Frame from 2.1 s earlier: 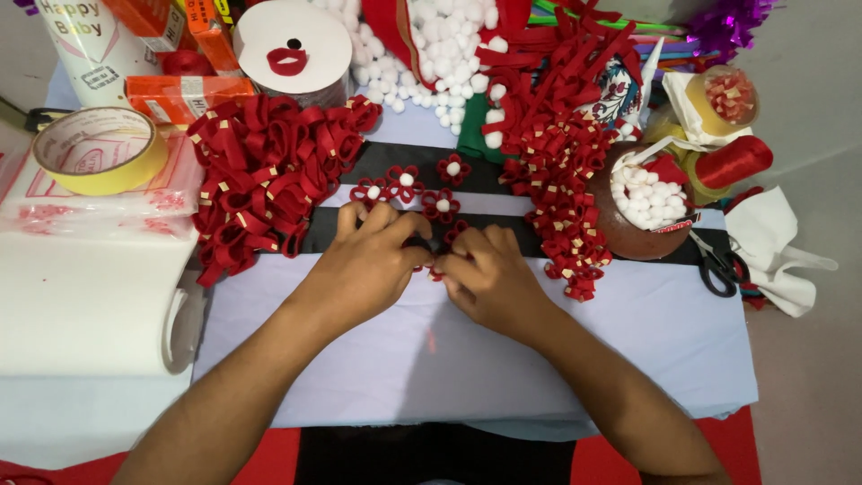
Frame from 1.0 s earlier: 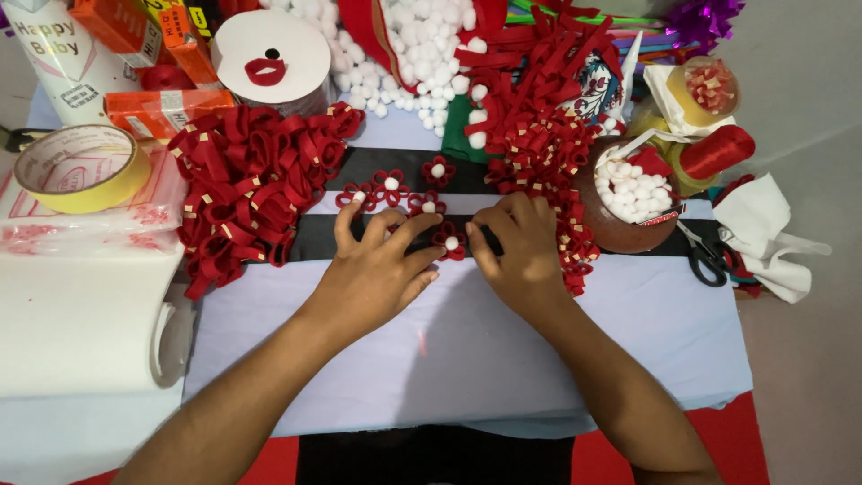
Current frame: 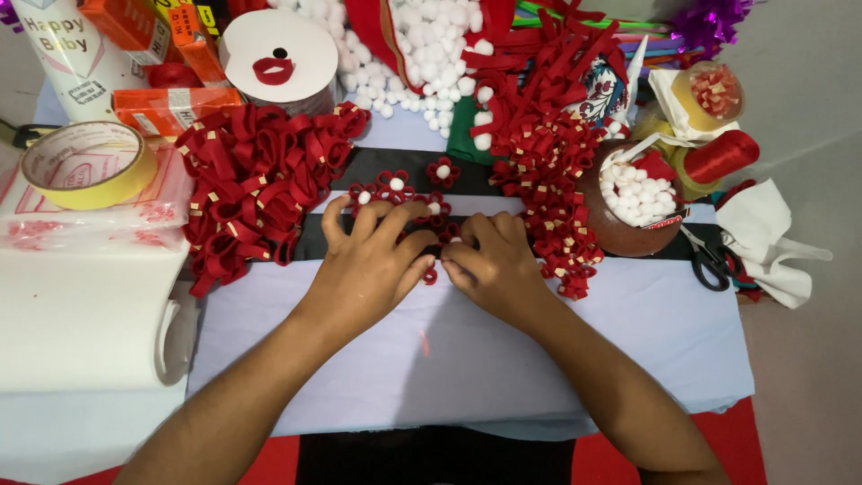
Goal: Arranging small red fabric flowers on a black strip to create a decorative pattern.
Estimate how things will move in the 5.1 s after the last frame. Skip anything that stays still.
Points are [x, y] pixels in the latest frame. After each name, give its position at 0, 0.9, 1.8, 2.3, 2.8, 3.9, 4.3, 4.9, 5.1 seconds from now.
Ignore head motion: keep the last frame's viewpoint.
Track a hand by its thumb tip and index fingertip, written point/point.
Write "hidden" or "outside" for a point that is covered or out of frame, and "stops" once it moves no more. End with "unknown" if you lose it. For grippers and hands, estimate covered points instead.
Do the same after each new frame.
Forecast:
left hand: [432, 257]/[425, 240] [430, 256]/[425, 241] [429, 257]/[423, 246] [427, 252]/[418, 240] [395, 231]/[405, 226] [390, 234]/[405, 235] [390, 236]/[404, 234] [387, 227]/[399, 220] [381, 219]/[396, 211]
right hand: [448, 248]/[457, 263] [451, 250]/[454, 257] [474, 234]/[476, 227] [470, 237]/[473, 232] [518, 212]/[500, 227] [468, 258]/[486, 220] [469, 262]/[485, 224] [490, 222]/[494, 210] [530, 193]/[524, 189]

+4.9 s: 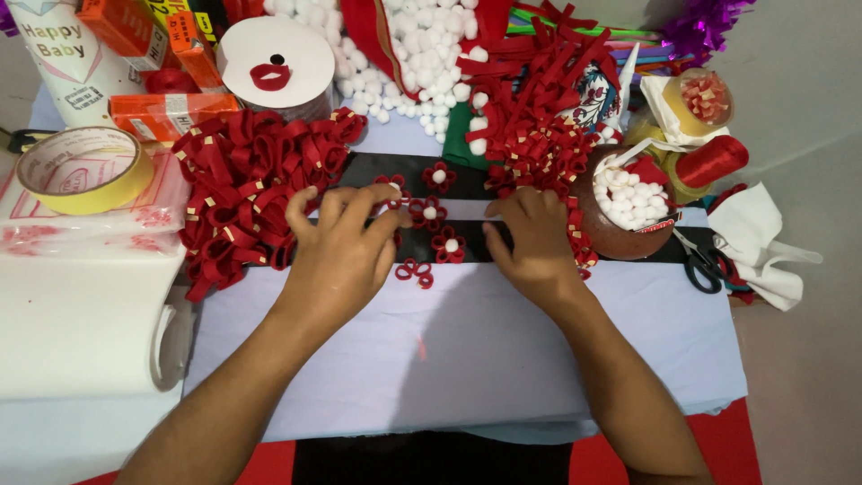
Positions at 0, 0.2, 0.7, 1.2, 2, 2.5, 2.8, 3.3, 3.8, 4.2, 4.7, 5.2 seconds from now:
left hand: [384, 232]/[396, 225] [379, 223]/[393, 216] [394, 237]/[404, 233] [395, 233]/[405, 230] [394, 238]/[404, 237] [396, 239]/[404, 234] [395, 239]/[403, 235] [445, 268]/[448, 244] [455, 275]/[448, 258] [444, 264]/[442, 250] [437, 262]/[431, 252] [440, 265]/[435, 253]
right hand: [486, 227]/[490, 215] [525, 198]/[519, 194] [550, 175]/[553, 175] [556, 178]/[555, 178] [548, 184]/[563, 190] [524, 185]/[531, 177] [530, 178]/[533, 173] [461, 260]/[456, 244] [457, 259]/[454, 260] [459, 265]/[456, 246] [458, 259]/[457, 247] [455, 253]/[454, 248]

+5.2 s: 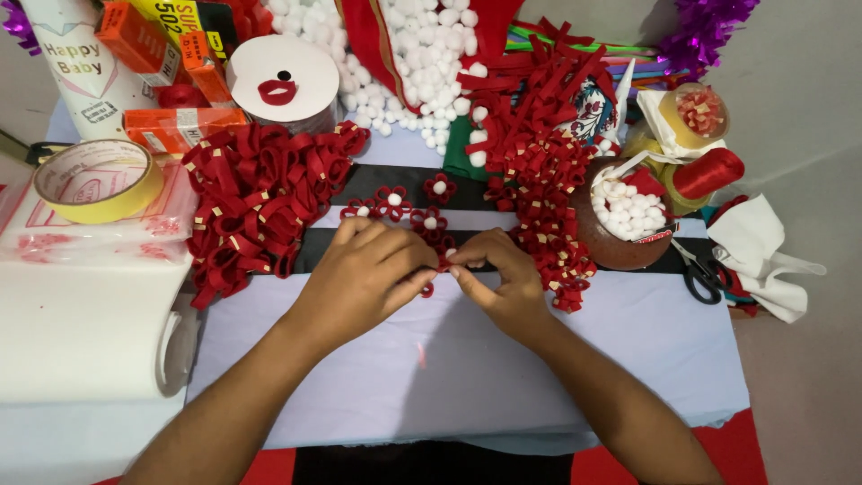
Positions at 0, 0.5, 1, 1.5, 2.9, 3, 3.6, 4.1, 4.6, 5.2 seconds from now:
small red fabric petal loop: [443, 267] [409, 278] [406, 294] stops
left hand: [437, 274]/[432, 262] [408, 284]/[402, 279] [397, 301]/[390, 308] [402, 295]/[400, 297] [395, 304]/[399, 263] [394, 303]/[398, 264] [397, 302]/[401, 259] [399, 261]/[393, 233] [413, 258]/[412, 249] [414, 266]/[419, 259]
right hand: [452, 263]/[451, 258] [461, 256]/[456, 253] [434, 284]/[443, 286] [429, 295]/[437, 290] [429, 297]/[436, 273] [428, 297]/[437, 273] [426, 298]/[434, 273] [462, 245]/[464, 245] [648, 172]/[642, 171] [629, 198]/[611, 179]

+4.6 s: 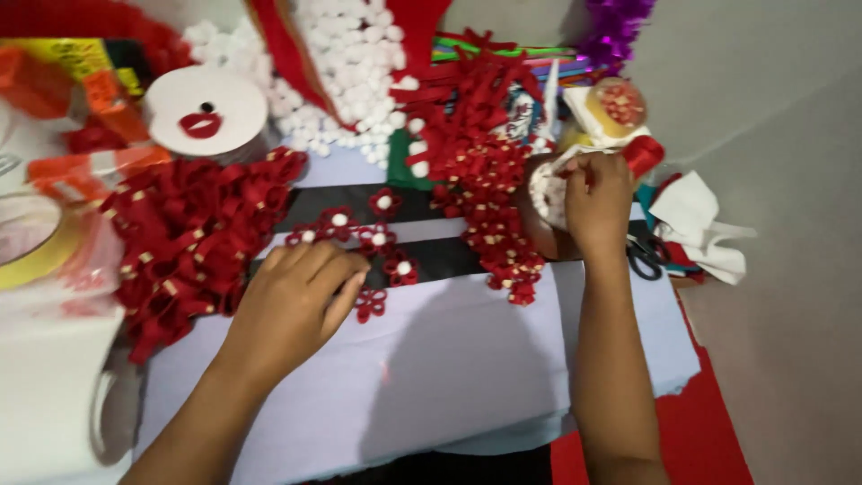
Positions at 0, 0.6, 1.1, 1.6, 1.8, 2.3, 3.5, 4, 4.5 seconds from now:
small white pom-pom: hidden hidden [587, 164] [574, 161] [567, 184] [546, 191] [399, 274] [365, 303] [370, 305]
left hand: [362, 279]/[361, 271] [365, 287]/[370, 279] [364, 287]/[369, 281] [365, 287]/[370, 279] [364, 288]/[369, 280] [363, 287]/[370, 279] [335, 268]/[330, 255] [355, 331]/[343, 276] [354, 325]/[347, 275]
right hand: [580, 168]/[573, 168] [567, 193]/[549, 177] [586, 169]/[583, 156] [571, 167]/[563, 151] [553, 178]/[539, 168] [533, 183]/[533, 188] [395, 281]/[393, 268] [371, 308]/[369, 299] [380, 311]/[378, 299]

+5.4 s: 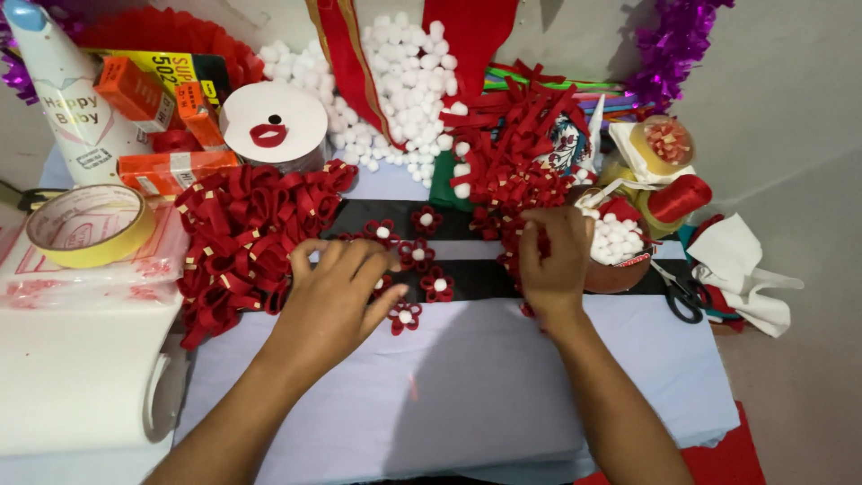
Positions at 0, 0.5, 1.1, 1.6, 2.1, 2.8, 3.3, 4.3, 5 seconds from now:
small red fabric petal loop: hidden hidden hidden [505, 232] [466, 260] [437, 296] [438, 298] [465, 279] [461, 259]
left hand: [403, 294]/[392, 269] [397, 282]/[391, 272] [397, 285]/[391, 277] [401, 287]/[395, 280] [411, 294]/[409, 283] [431, 302]/[429, 288] [429, 299]/[426, 292] [426, 308]/[440, 268] [410, 294]/[422, 267]
right hand: [534, 219]/[522, 218] [489, 240]/[485, 225] [496, 245]/[499, 240] [500, 233]/[499, 231] [465, 272]/[463, 259] [447, 292]/[442, 285] [443, 294]/[440, 292] [466, 278]/[467, 275] [468, 262]/[478, 263]

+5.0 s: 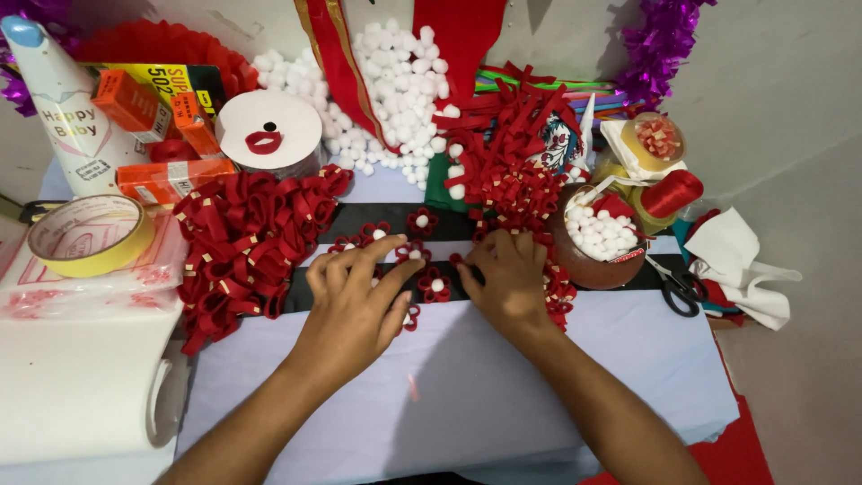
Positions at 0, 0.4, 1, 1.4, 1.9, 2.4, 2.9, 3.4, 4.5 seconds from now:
small red fabric petal loop: hidden hidden hidden hidden [478, 238] [441, 290] [429, 297] [431, 303] [436, 295]
left hand: [406, 294]/[417, 267] [405, 293]/[415, 271] [405, 294]/[412, 277] [404, 294]/[413, 275] [405, 291]/[412, 263] [430, 305]/[428, 279] [431, 301]/[420, 301] [426, 303]/[421, 298] [425, 303]/[417, 290]
right hand: [464, 262]/[474, 263] [470, 266]/[464, 262] [451, 255]/[454, 251] [470, 243]/[477, 245] [476, 245]/[484, 242] [451, 290]/[446, 277] [442, 300]/[439, 280] [440, 301]/[433, 298] [446, 294]/[444, 290]

